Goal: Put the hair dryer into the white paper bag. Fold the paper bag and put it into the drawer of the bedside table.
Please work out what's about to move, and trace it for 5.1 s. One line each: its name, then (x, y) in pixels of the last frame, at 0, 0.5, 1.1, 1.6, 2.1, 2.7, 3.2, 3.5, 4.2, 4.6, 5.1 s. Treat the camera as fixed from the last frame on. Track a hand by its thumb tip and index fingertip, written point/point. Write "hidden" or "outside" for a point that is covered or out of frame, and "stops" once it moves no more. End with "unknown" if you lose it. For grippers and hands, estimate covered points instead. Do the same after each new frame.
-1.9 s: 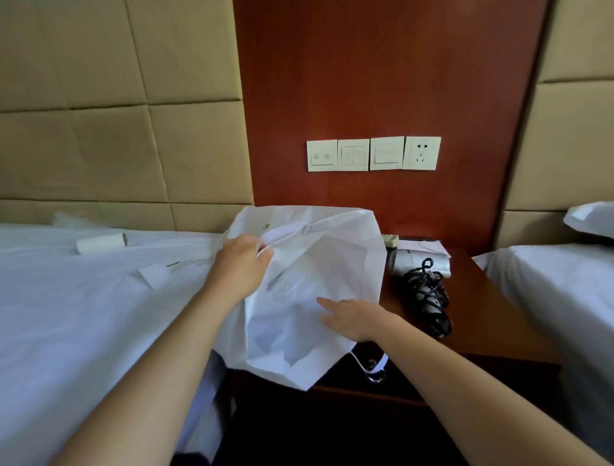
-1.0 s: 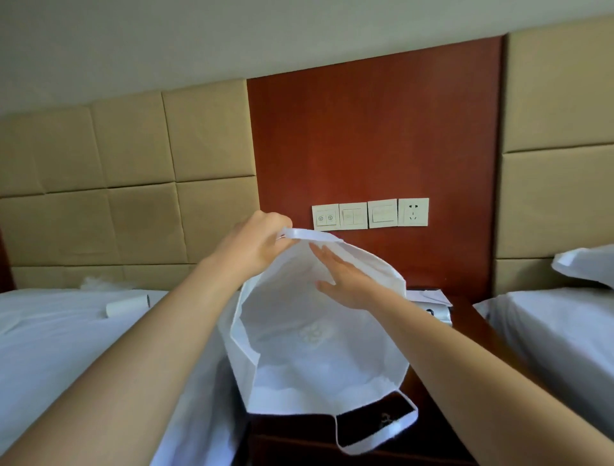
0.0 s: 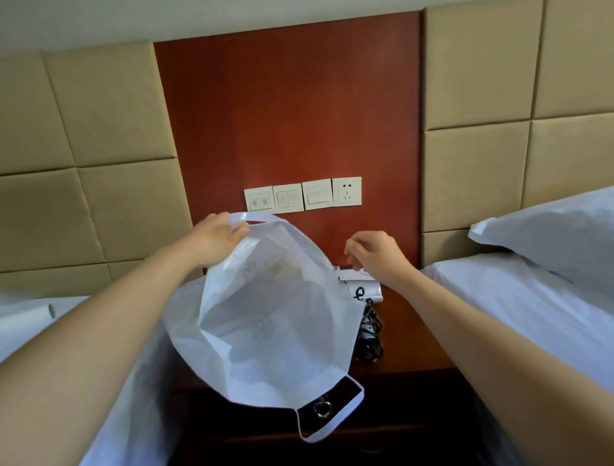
white bag with gold logo: (267, 317) (263, 318) (254, 328) (271, 312) (304, 305) (323, 345) (335, 324) (318, 336) (309, 378) (326, 454) (328, 431)
silver hair dryer with black cord: (366, 315) (361, 314) (364, 308) (384, 248) (430, 270) (337, 313) (302, 323) (292, 323) (271, 344) (271, 344) hidden
left hand: (246, 223)/(241, 243) (235, 230)/(230, 249) (222, 241)/(221, 257) (244, 223)/(232, 239) (287, 208)/(275, 227) (310, 204)/(295, 221) (301, 194)/(275, 212) (277, 191)/(244, 213) (274, 225)/(247, 247) (317, 331)/(304, 339) outside/(328, 425)
right hand: (350, 243)/(347, 257) (346, 312)/(366, 318) (352, 305)/(368, 316) (380, 240)/(378, 251) (419, 258)/(409, 275) (323, 302)/(333, 309) (300, 310)/(307, 320) (285, 315)/(287, 322) (300, 318)/(294, 323) (369, 385)/(366, 405) (379, 355)/(395, 329)

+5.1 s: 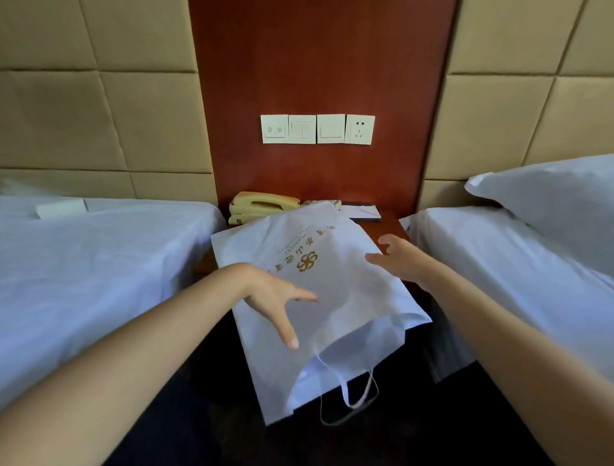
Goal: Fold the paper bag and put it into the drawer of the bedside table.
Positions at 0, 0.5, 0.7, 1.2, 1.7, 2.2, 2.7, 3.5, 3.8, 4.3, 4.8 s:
white bag with gold logo: (317, 293) (310, 293) (310, 292) (308, 292) (305, 307) (298, 296) (282, 243) (280, 227) (283, 232) (275, 236) (275, 236)
left hand: (296, 341)/(316, 294) (258, 312)/(236, 320) (259, 328)/(258, 338) (262, 342)/(265, 346) (237, 352)/(241, 361) (224, 362)/(203, 331) (190, 258)/(204, 247) (247, 213)/(232, 195) (257, 223)/(237, 212) (246, 226)/(222, 208) (275, 226)/(258, 215)
right hand: (363, 255)/(379, 242) (372, 278)/(382, 277) (372, 294)/(373, 297) (372, 291)/(372, 298) (380, 302)/(381, 295) (386, 323)/(396, 286) (383, 219)/(369, 222) (327, 203)/(328, 205) (331, 210)/(334, 203) (292, 215)/(301, 197) (285, 219)/(292, 211)

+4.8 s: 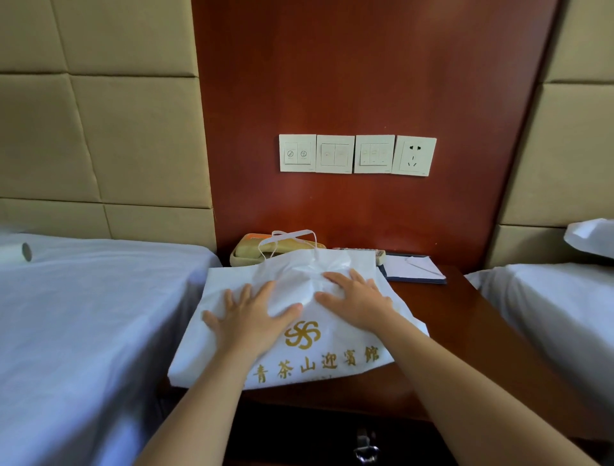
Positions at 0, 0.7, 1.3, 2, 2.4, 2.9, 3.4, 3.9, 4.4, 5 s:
white bag with gold logo: (299, 317) (322, 329) (343, 322) (351, 336) (351, 336) (351, 336) (351, 336) (351, 336) (351, 320) (346, 319)
wooden drawer with ring pull: (366, 448) (366, 448) (366, 448) (365, 447) (363, 464) outside outside outside stops
left hand: (299, 302)/(272, 278) (296, 316)/(276, 291) (302, 304)/(292, 278) outside/(327, 412) outside/(307, 427) outside outside outside (302, 309)/(259, 284) (272, 277)/(231, 290)
right hand: (315, 291)/(323, 272) (358, 308)/(365, 288) (390, 318)/(394, 292) (375, 459)/(377, 456) (371, 447)/(362, 465) outside outside outside (409, 299)/(443, 282) (400, 292)/(433, 309)

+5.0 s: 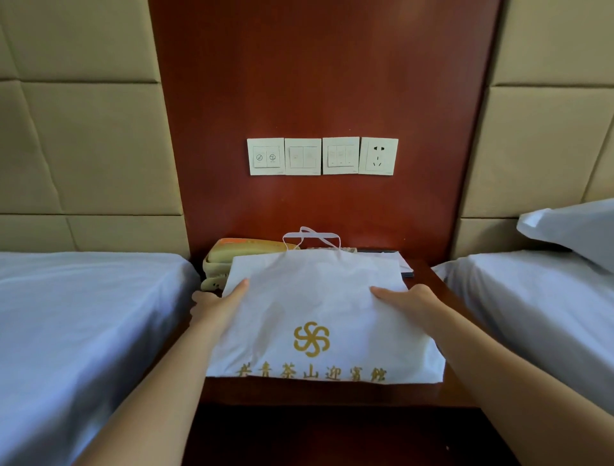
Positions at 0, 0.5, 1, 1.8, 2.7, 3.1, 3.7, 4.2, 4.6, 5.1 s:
white bag with gold logo: (319, 317) (322, 330) (357, 433) outside outside outside outside outside outside outside
left hand: (244, 281)/(204, 297) (218, 296)/(222, 308) (188, 360)/(165, 347) outside (264, 442)/(246, 440) outside/(317, 446) outside/(339, 447) outside outside/(320, 448) (334, 441)/outside
right hand: (367, 287)/(400, 302) (404, 287)/(405, 293) (496, 338)/(504, 349) outside/(488, 465) (468, 436)/(451, 437) (434, 448)/(433, 443) outside/(375, 457) outside/(381, 448) outside/(377, 420) outside/(360, 428)

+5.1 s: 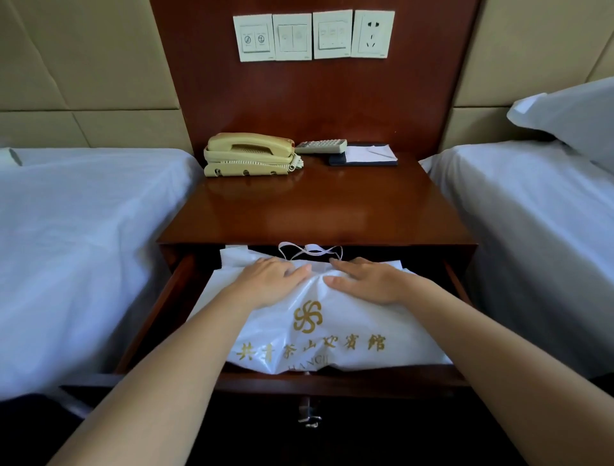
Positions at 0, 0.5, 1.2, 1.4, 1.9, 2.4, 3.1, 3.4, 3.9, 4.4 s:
white bag with gold logo: (312, 312) (311, 315) (315, 309) (322, 300) (321, 284) (321, 268) (321, 268) hidden hidden hidden
wooden drawer with ring pull: (309, 413) (309, 413) (309, 413) (309, 413) (312, 353) (311, 350) (313, 294) (314, 274) stops
left hand: (308, 264)/(287, 285) (298, 263)/(283, 260) (314, 292)/(303, 261) (315, 286)/(300, 254) (311, 270)/(291, 244) (329, 308)/(317, 276) (317, 279)/(301, 251) (318, 259)/(299, 239) (315, 230)/(314, 215) (304, 172)/(292, 185)
right hand: (326, 275)/(329, 261) (324, 255)/(332, 249) (310, 327)/(317, 268) (319, 310)/(347, 256) (343, 304)/(388, 256) (342, 345)/(335, 278) (330, 280)/(345, 271) (328, 254)/(350, 237) (329, 239)/(331, 218) (343, 169)/(353, 181)

